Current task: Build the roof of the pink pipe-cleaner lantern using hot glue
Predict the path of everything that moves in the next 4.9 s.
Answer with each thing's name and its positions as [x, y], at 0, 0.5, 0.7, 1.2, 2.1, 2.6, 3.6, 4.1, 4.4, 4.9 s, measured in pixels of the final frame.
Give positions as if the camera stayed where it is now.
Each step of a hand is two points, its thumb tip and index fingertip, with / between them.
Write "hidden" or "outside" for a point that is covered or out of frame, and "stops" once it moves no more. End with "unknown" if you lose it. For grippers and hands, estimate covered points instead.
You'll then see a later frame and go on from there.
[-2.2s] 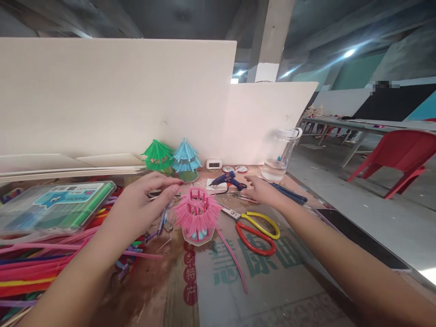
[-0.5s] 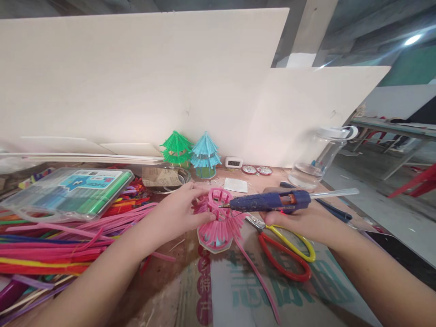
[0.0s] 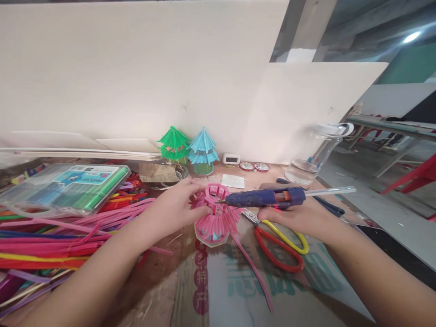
blue hot glue gun: [267, 197] [268, 200] [270, 198] [271, 198] [268, 197] [288, 185] [277, 189] [277, 188] [275, 192] [253, 163]
left hand: [212, 208]/[215, 192] [213, 208]/[215, 195] [214, 207]/[216, 191] [216, 206]/[217, 190] [213, 208]/[214, 197] [213, 206]/[218, 189] [212, 206]/[216, 194] [212, 206]/[216, 194] [213, 207]/[211, 201] [187, 180]/[190, 178]
right hand: [250, 210]/[274, 213] [250, 210]/[264, 210] [254, 212]/[262, 211] [253, 213]/[261, 211] [255, 207]/[267, 210] [276, 199]/[273, 207] [264, 202]/[260, 199] [265, 201]/[260, 198] [267, 202]/[269, 209] [251, 168]/[252, 175]

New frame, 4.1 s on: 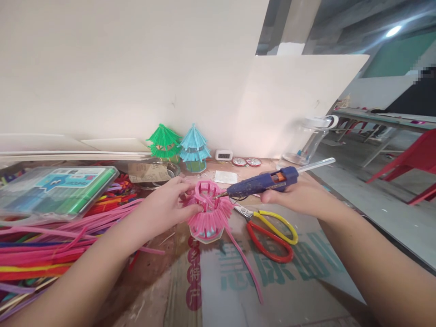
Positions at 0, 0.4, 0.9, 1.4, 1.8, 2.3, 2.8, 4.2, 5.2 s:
blue hot glue gun: [264, 183] [262, 187] [243, 159] [241, 164] [237, 170] stops
short pink pipe-cleaner piece: hidden hidden [168, 184] [175, 177] [190, 184] [201, 185] [211, 199] [215, 204] [213, 199]
left hand: [201, 204]/[205, 191] [202, 205]/[201, 199] [174, 179]/[178, 177] [178, 180]/[176, 178] [191, 186]/[191, 181] [202, 190]/[201, 179] [212, 211]/[203, 169] [205, 213]/[202, 172] [206, 200]/[212, 193]
right hand: [252, 196]/[249, 193] [254, 197]/[256, 204] [240, 164]/[242, 171] unknown

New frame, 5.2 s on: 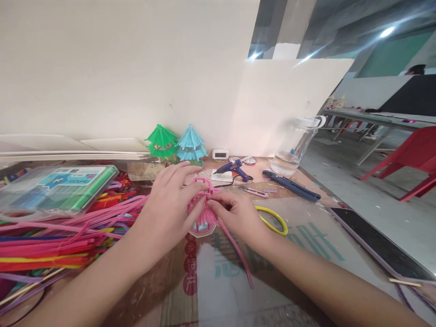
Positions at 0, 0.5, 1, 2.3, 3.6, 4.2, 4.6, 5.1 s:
long pink pipe cleaner: [240, 253] [240, 253] [240, 253] [240, 253] [240, 253] [250, 241] [243, 170] [208, 186]
left hand: [201, 196]/[207, 189] [202, 193]/[204, 190] [203, 192]/[202, 191] [203, 205]/[201, 175] [198, 198]/[195, 166] [194, 197]/[196, 167] [189, 198]/[194, 165] [198, 189]/[205, 182]
right hand: [208, 202]/[199, 202] [207, 201]/[199, 202] [207, 201]/[200, 203] [207, 187]/[200, 187] [235, 180]/[230, 184] [227, 228]/[233, 230] [248, 175]/[248, 178] [221, 186]/[219, 192]

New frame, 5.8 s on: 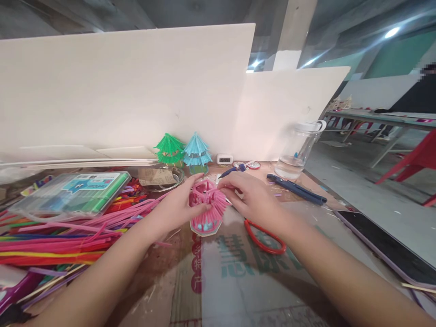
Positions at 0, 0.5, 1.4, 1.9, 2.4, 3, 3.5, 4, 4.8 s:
long pink pipe cleaner: [210, 192] [203, 194] [201, 193] [202, 193] [202, 194] [201, 194] [201, 192] [219, 178] [201, 168]
left hand: [211, 204]/[204, 173] [210, 204]/[210, 174] [201, 194]/[207, 195] [202, 194]/[206, 198] [201, 195]/[205, 197] [199, 194]/[204, 198] [202, 194]/[215, 189] [217, 203]/[232, 180] [194, 178]/[195, 182]
right hand: [224, 189]/[217, 192] [218, 194]/[208, 198] [216, 198]/[208, 200] [218, 197]/[210, 202] [215, 197]/[209, 201] [213, 196]/[213, 202] [215, 193]/[214, 196] [228, 179]/[225, 186] [256, 212]/[250, 205]

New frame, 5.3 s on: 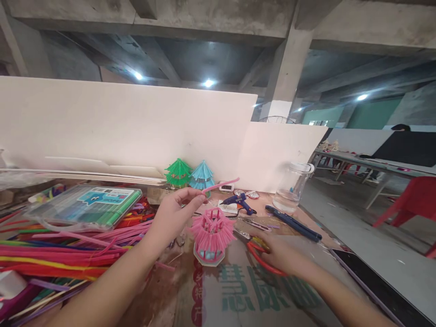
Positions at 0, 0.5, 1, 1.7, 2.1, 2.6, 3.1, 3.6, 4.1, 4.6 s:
blue hot glue gun: [237, 200] [237, 200] [237, 200] [237, 200] [237, 200] [237, 200] [237, 200] [238, 200] [246, 194] [261, 187]
scissors with red and yellow handles: [259, 249] [254, 244] [243, 234] [252, 238] [260, 220] [259, 245] [259, 249] stops
long pink pipe cleaner: [213, 188] [199, 181] [204, 205] [211, 212] [204, 200] [200, 196] [197, 196] hidden hidden hidden
left hand: [206, 196]/[206, 200] [198, 188]/[197, 194] [210, 206]/[211, 212] [215, 212]/[215, 219] [209, 202]/[205, 209] [205, 198]/[201, 195] [198, 196]/[201, 198] [210, 204]/[207, 210] [195, 185]/[194, 191] [192, 198]/[189, 206]

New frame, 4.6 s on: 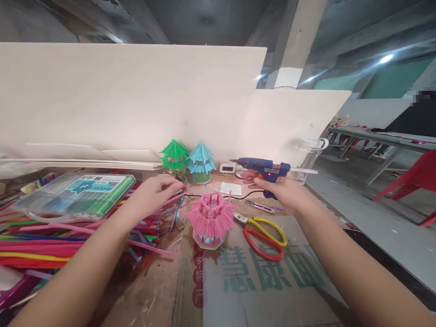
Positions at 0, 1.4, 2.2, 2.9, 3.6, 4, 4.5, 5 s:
blue hot glue gun: [264, 167] [255, 201] [254, 202] [254, 201] [260, 195] [258, 197] stops
left hand: [185, 183]/[184, 192] [204, 210]/[199, 211] [205, 211]/[196, 212] [206, 211]/[197, 212] [203, 209]/[201, 210] stops
right hand: [251, 177]/[246, 178] [246, 212]/[245, 216] [242, 213]/[249, 223] [242, 213]/[242, 213] [250, 207]/[244, 207] [251, 208]/[247, 212] [250, 207]/[241, 201] [249, 208]/[239, 202]

